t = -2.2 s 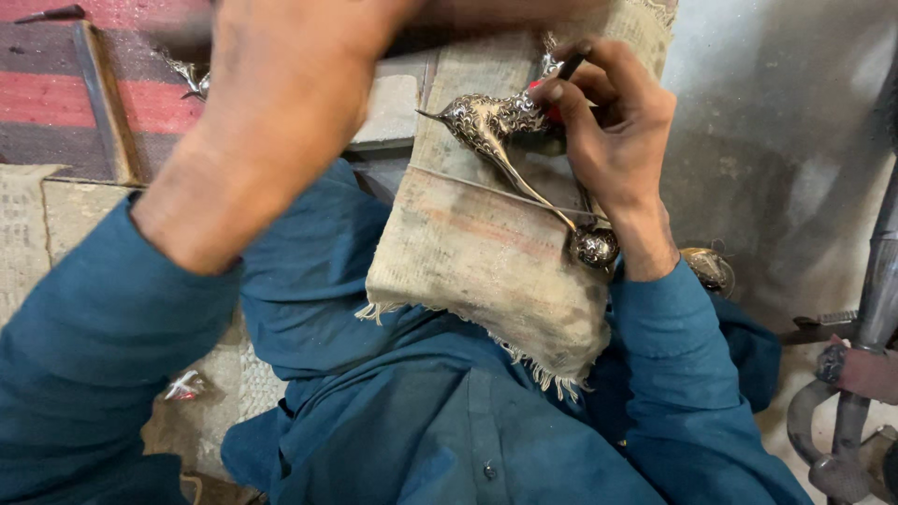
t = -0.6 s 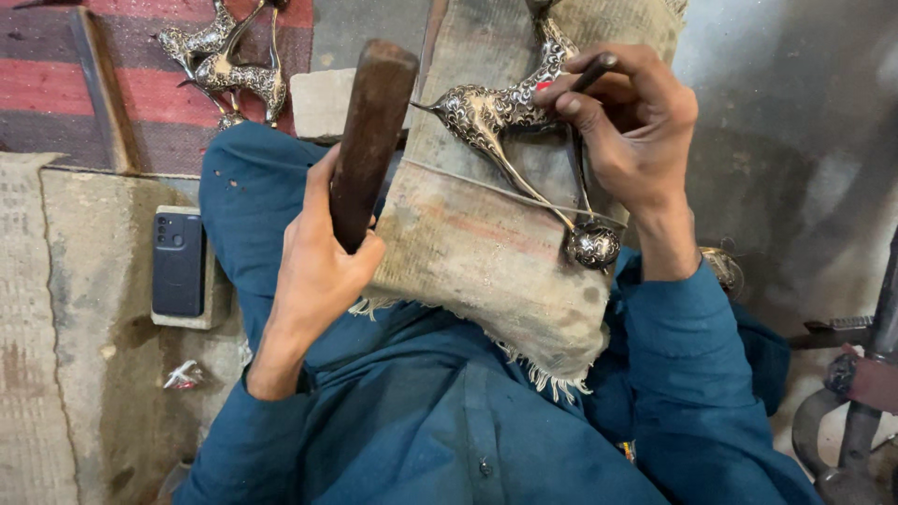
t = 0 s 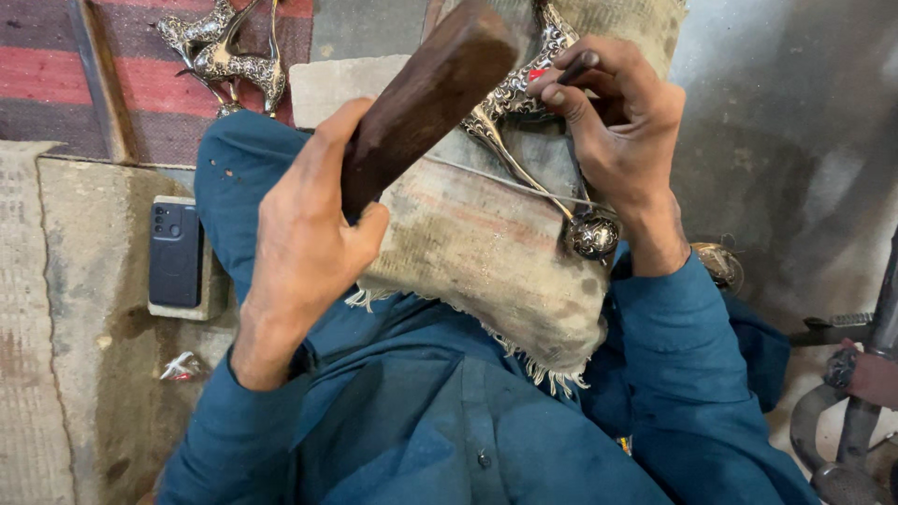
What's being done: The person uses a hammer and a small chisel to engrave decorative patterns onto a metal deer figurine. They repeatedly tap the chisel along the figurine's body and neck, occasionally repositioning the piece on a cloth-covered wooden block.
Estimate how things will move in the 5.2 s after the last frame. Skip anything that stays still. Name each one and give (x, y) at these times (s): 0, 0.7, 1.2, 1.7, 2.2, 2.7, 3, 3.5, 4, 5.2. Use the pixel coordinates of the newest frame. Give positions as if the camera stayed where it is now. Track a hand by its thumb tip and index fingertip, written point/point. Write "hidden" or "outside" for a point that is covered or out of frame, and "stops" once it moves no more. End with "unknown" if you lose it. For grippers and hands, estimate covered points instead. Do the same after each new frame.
dark wooden mallet stick: (400, 126) (383, 87) (411, 61) (423, 58) (374, 72) (411, 69) (392, 56) (402, 65) (357, 41) (410, 66)
small metal chisel: (568, 76) (562, 78) (557, 80) (551, 82) (558, 77) (564, 71) (569, 68) (566, 81) (568, 79) (575, 85)
left hand: (376, 199)/(360, 102) (349, 96)/(415, 13) (339, 87)/(402, 6) (347, 88)/(399, 3) (330, 86)/(394, 7) (341, 98)/(394, 13) (347, 143)/(343, 20) (345, 121)/outside (325, 32)/outside (329, 108)/(375, 8)
right hand: (551, 83)/(566, 64) (552, 82)/(556, 53) (543, 84)/(550, 63) (540, 89)/(545, 76) (541, 94)/(539, 79) (537, 99)/(538, 84) (547, 82)/(558, 56) (548, 87)/(563, 66) (559, 82)/(570, 58) (557, 88)/(572, 69)

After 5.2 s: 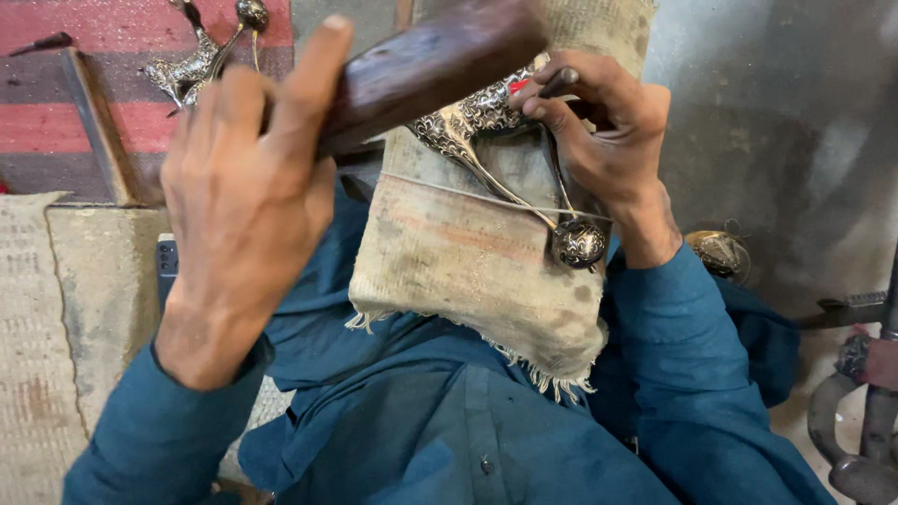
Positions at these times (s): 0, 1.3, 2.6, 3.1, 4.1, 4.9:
dark wooden mallet stick: (379, 93) (346, 63) (420, 50) (365, 77) (391, 60) (353, 72)
small metal chisel: (553, 88) (540, 85) (535, 84) (531, 85) (523, 87) (530, 82)
left hand: (306, 139)/(333, 44) (323, 77)/outside (334, 90)/(380, 1) (321, 83)/(378, 2) (311, 88)/(363, 13) (321, 109)/(354, 7)
right hand: (534, 92)/(547, 73) (524, 92)/(531, 71) (521, 94)/(525, 86) (518, 96)/(519, 84) (520, 103)/(512, 86) (528, 96)/(516, 68)

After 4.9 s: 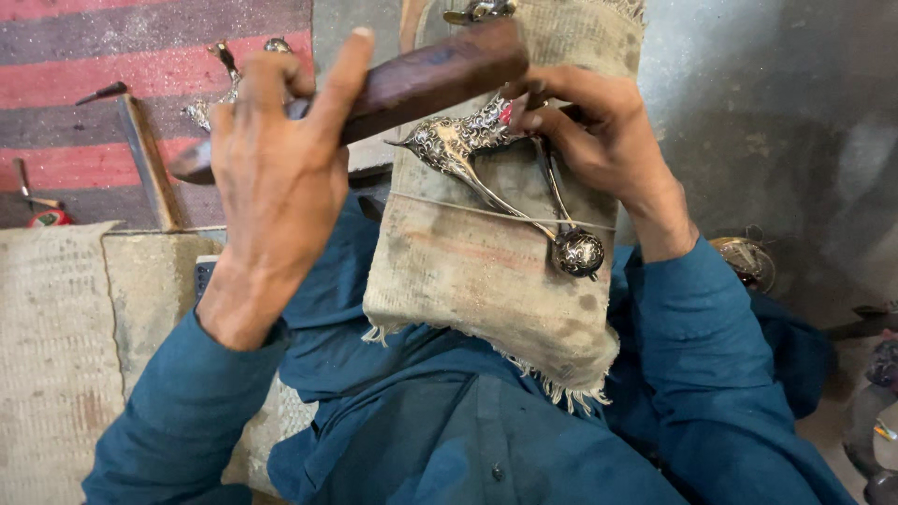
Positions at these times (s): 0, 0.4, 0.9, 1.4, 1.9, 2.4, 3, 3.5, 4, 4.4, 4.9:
dark wooden mallet stick: (362, 101) (384, 119) (396, 96) (358, 120) (398, 105) (337, 105) (277, 145) (406, 115) (436, 45) (441, 27) (412, 33)
small metal chisel: (532, 100) (535, 103) (534, 106) (532, 106) (532, 100) (536, 104) (585, 94) (585, 99) (581, 97) (577, 98) (573, 97)
left hand: (336, 136)/(359, 45) (365, 193)/(344, 105) (338, 153)/(355, 66) (321, 120)/(373, 55) (352, 165)/(354, 65) (323, 114)/(364, 33) (389, 220)/(336, 155) (379, 189)/(367, 61) (371, 71)/(422, 1) (365, 37)/outside (364, 66)/(407, 6)
right hand: (531, 113)/(517, 87) (526, 116)/(527, 96) (523, 113)/(525, 99) (521, 115)/(524, 105) (516, 113)/(523, 98) (533, 110)/(535, 98) (566, 105)/(577, 81) (564, 107)/(578, 85) (565, 104)/(576, 80) (560, 105)/(570, 77) (558, 105)/(566, 78)

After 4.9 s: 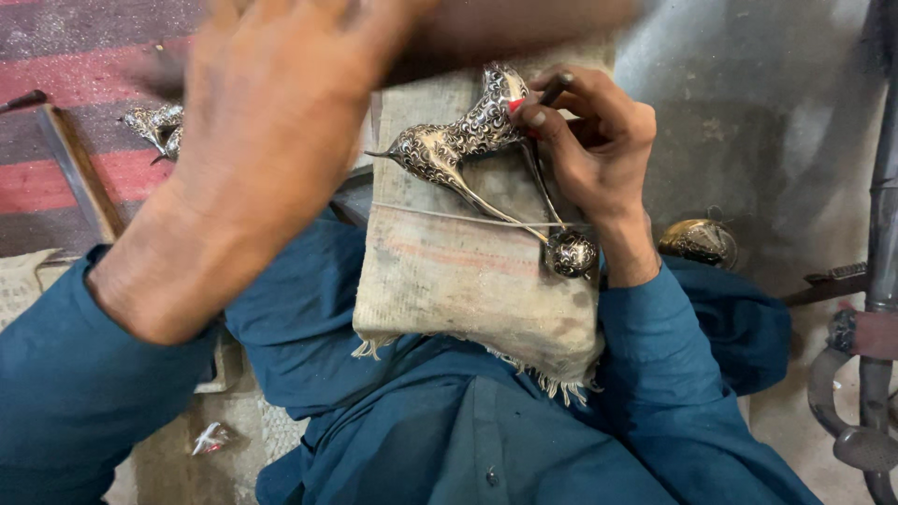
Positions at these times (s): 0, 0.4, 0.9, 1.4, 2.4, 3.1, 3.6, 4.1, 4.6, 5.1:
dark wooden mallet stick: (393, 39) (413, 25) (370, 37) (338, 33) (364, 40) (366, 10) outside outside (362, 3) (347, 6)
left hand: (342, 75)/(388, 12) (332, 57)/(398, 1) (327, 21)/outside (317, 35)/outside (369, 75)/outside (351, 34)/outside (352, 36)/outside (350, 31)/outside (340, 26)/outside (326, 42)/outside
right hand: (534, 103)/(542, 76) (529, 105)/(532, 86) (524, 107)/(525, 81) (526, 109)/(524, 84) (544, 116)/(551, 85) (539, 114)/(547, 81) (538, 114)/(544, 81) (536, 116)/(544, 81) (534, 116)/(537, 84) (540, 115)/(545, 83)

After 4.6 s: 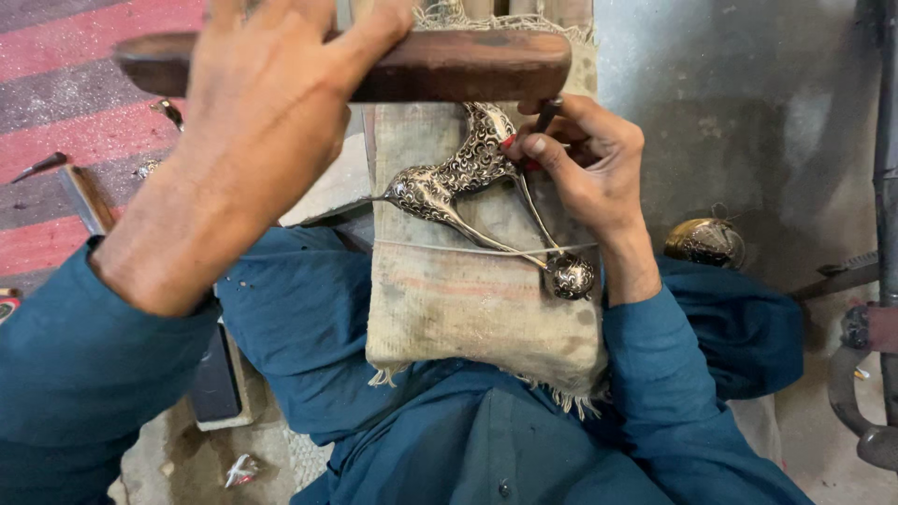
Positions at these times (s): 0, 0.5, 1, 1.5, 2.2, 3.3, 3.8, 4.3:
dark wooden mallet stick: (348, 66) (335, 68) (385, 66) (330, 92) (283, 260) (327, 452) hidden hidden
small metal chisel: (543, 121) (544, 123) (541, 130) (538, 130) (690, 160) (522, 309) (611, 259) (627, 194)
left hand: (330, 78)/(392, 15) (319, 93)/(381, 11) (351, 133)/(349, 5) (331, 104)/(381, 22) (307, 314)/(276, 275) (506, 313)/(482, 259) (438, 292)/(435, 260) (388, 327)/(375, 311)
right hand: (526, 138)/(526, 106) (532, 136)/(533, 105) (529, 140)/(528, 111) (526, 139)/(523, 115) (673, 168)/(683, 143) (521, 306)/(516, 294) (593, 263)/(597, 253) (610, 203)/(618, 184)

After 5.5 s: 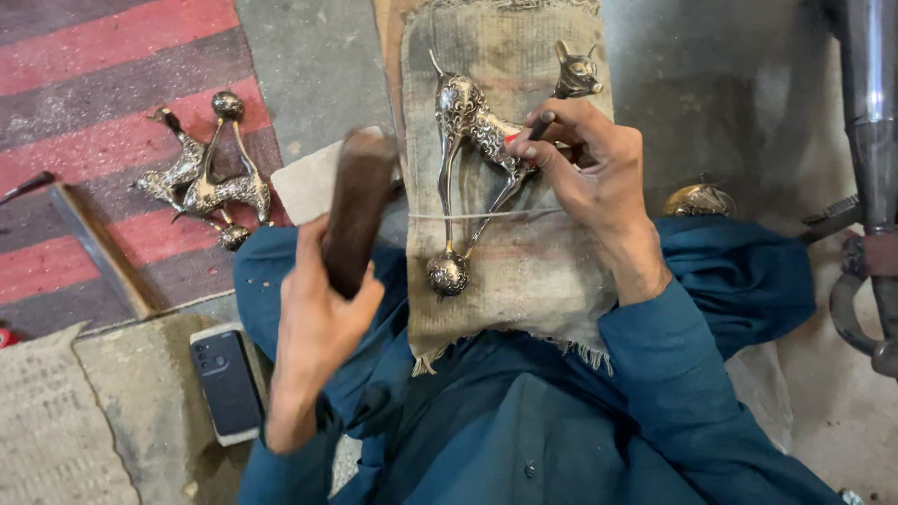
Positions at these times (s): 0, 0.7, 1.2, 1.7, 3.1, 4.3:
dark wooden mallet stick: (354, 217) (406, 130) (432, 92) (424, 104) (398, 129) (426, 94)
left hand: (369, 274)/(336, 223) (365, 160)/(417, 73) (361, 151)/(405, 53) (365, 137)/(409, 46) (351, 204)/(358, 99) (352, 145)/(385, 60)

